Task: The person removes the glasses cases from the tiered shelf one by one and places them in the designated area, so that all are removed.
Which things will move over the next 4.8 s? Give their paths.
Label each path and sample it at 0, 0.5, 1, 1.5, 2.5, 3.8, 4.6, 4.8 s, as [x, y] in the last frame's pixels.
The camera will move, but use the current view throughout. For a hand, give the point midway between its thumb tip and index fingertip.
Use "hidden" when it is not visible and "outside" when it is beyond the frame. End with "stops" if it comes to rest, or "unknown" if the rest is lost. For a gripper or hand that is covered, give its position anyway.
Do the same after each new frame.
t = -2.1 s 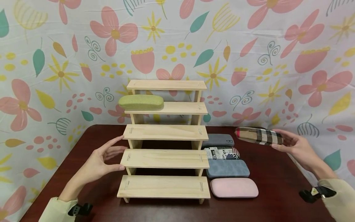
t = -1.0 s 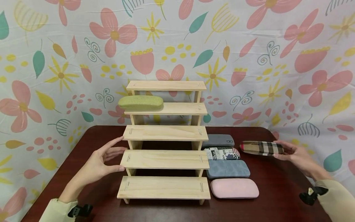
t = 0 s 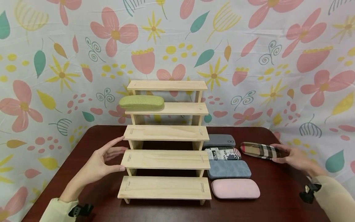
right hand: [277, 151] [276, 151] [276, 151] [279, 148] [220, 144] [169, 105] [160, 102] [161, 103]

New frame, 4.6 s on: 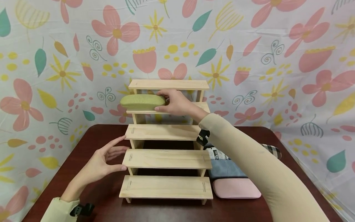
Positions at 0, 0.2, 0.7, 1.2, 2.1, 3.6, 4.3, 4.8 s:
green glasses case: [143, 102] [145, 103] [153, 104] [153, 104] [162, 107] [181, 123] [199, 134] [216, 141]
right hand: [161, 102] [163, 102] [172, 104] [169, 105] [178, 108] [199, 123] [217, 134] [234, 142]

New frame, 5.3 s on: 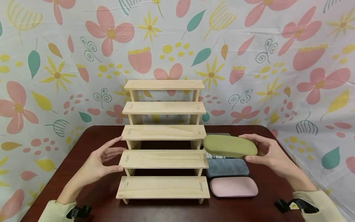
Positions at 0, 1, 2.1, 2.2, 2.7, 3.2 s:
green glasses case: [230, 146] [261, 159] [273, 168] [273, 169] [273, 170] hidden
right hand: [248, 147] [278, 161] [287, 167] stops

